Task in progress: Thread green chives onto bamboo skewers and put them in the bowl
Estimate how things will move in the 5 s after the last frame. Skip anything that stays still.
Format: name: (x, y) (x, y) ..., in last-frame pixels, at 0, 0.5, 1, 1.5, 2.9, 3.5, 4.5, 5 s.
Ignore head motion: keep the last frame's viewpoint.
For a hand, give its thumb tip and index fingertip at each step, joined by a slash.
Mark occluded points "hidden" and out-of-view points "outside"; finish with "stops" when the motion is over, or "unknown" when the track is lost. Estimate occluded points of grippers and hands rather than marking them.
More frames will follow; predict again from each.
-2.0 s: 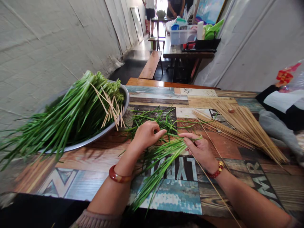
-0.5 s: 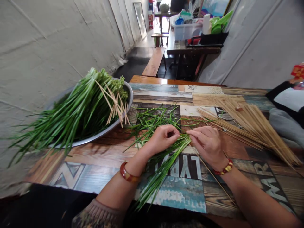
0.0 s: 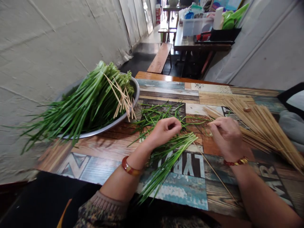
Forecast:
bunch of green chives: (170, 158) (172, 158) (173, 153) (173, 153) (172, 152) (171, 155) (180, 184) (184, 184)
bamboo skewer: (216, 174) (215, 170) (218, 163) (216, 168) (215, 167) (217, 168) outside (252, 216)
single green chive: (183, 126) (177, 125) (177, 125) (180, 126) (180, 127) (184, 133) hidden hidden
left hand: (181, 127)/(179, 132) (175, 125)/(176, 127) (178, 124)/(177, 124) (182, 124)/(179, 130) (182, 125)/(181, 128) (187, 134)/(183, 137) (163, 147)/(164, 138) (153, 172)/(155, 166)
right hand: (211, 125)/(210, 128) (196, 138)/(202, 143) (194, 137)/(195, 141) (193, 138)/(194, 142) (191, 139)/(192, 142) (190, 141)/(191, 141) (194, 160)/(190, 154) (197, 152)/(193, 146)

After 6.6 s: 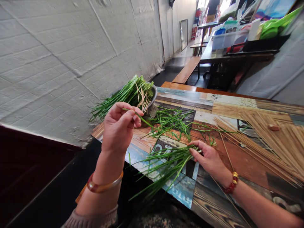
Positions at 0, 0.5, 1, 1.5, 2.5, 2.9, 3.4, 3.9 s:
bunch of green chives: (172, 161) (175, 163) (175, 166) stops
bamboo skewer: (219, 186) (223, 194) (223, 193) (223, 195) (223, 194) (223, 194) (223, 195) (220, 194)
single green chive: (142, 119) (178, 141) (183, 145) (183, 146) (184, 146) (184, 146) (184, 146) (187, 149)
left hand: (136, 112)/(132, 112) (179, 139)/(178, 141) (186, 145)/(187, 148) (185, 146)/(184, 148) (185, 146)/(185, 147) (185, 147)/(185, 148) (186, 148)/(184, 150) (190, 149)/(189, 155)
right hand: (189, 149)/(187, 147) (191, 152)/(188, 149) (191, 152)/(186, 148) (190, 153)/(185, 148) (191, 153)/(185, 147) (191, 153)/(185, 147) (190, 153)/(187, 140) (189, 153)/(188, 140)

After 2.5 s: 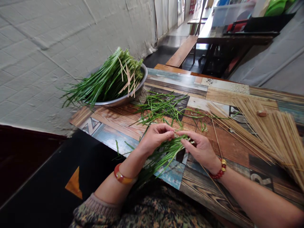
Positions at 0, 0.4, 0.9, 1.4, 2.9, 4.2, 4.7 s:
bamboo skewer: (210, 177) (211, 177) (210, 178) (208, 177) (200, 169) (201, 170) (199, 174)
single green chive: hidden hidden hidden hidden (155, 116) (145, 125) (161, 136)
left hand: (177, 134)/(176, 135) (176, 134)/(176, 135) (177, 135)/(174, 137) (181, 137)/(180, 143) (149, 119)/(155, 117) (142, 127)/(144, 126) (157, 138)/(157, 143)
right hand: (182, 140)/(176, 134) (181, 140)/(176, 135) (181, 140)/(178, 127) (180, 140)/(179, 127) (178, 140)/(177, 137) (178, 141)/(177, 137) (184, 135)/(178, 127)

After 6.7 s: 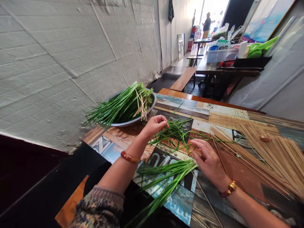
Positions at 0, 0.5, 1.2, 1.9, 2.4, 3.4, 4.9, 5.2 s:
bamboo skewer: (205, 195) (205, 195) (205, 195) (205, 195) (205, 195) (213, 209) (215, 203) (214, 201)
single green chive: (167, 125) (171, 150) (155, 163) (155, 161) (150, 161) (160, 158) (179, 151) (178, 150)
left hand: (167, 122)/(167, 123) (170, 148)/(167, 146) (151, 165)/(153, 171) (153, 165)/(152, 174) (147, 157)/(151, 160) (161, 156)/(160, 157) (180, 149)/(178, 152) (180, 149)/(177, 153)
right hand: (194, 152)/(190, 143) (184, 156)/(181, 152) (165, 157)/(163, 156) (162, 161)/(160, 166) (207, 143)/(201, 138) (190, 171)/(192, 170) (189, 167)/(184, 167) (189, 167)/(183, 166)

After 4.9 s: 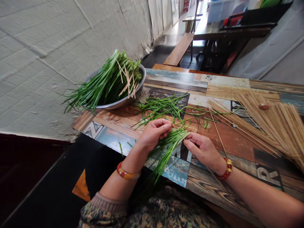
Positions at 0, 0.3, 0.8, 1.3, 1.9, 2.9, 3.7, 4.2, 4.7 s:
bamboo skewer: (208, 169) (206, 167) (206, 168) (207, 169) (203, 173) stops
single green chive: hidden hidden hidden hidden hidden hidden (145, 114) (151, 122) (148, 113)
left hand: (174, 125)/(171, 129) (173, 125)/(171, 129) (174, 126)/(171, 129) (175, 128)/(172, 133) (176, 129)/(172, 137) (148, 109)/(150, 109) (144, 112)/(146, 113) (153, 119)/(156, 118) (149, 113)/(150, 114)
right hand: (184, 141)/(178, 143) (184, 141)/(177, 141) (183, 141)/(177, 141) (183, 142)/(178, 142) (183, 143)/(184, 149) stops

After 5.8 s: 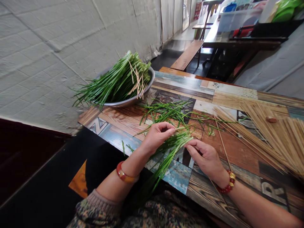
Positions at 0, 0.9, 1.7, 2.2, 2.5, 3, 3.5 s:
single green chive: (178, 129) (177, 128) (177, 128) (177, 128) (177, 129) (177, 131) (181, 135)
left hand: (177, 130)/(176, 133) (177, 129)/(174, 131) (177, 130)/(174, 131) (178, 130)/(175, 131) (177, 131)/(174, 133) (178, 133)/(175, 135) (182, 135)/(181, 140)

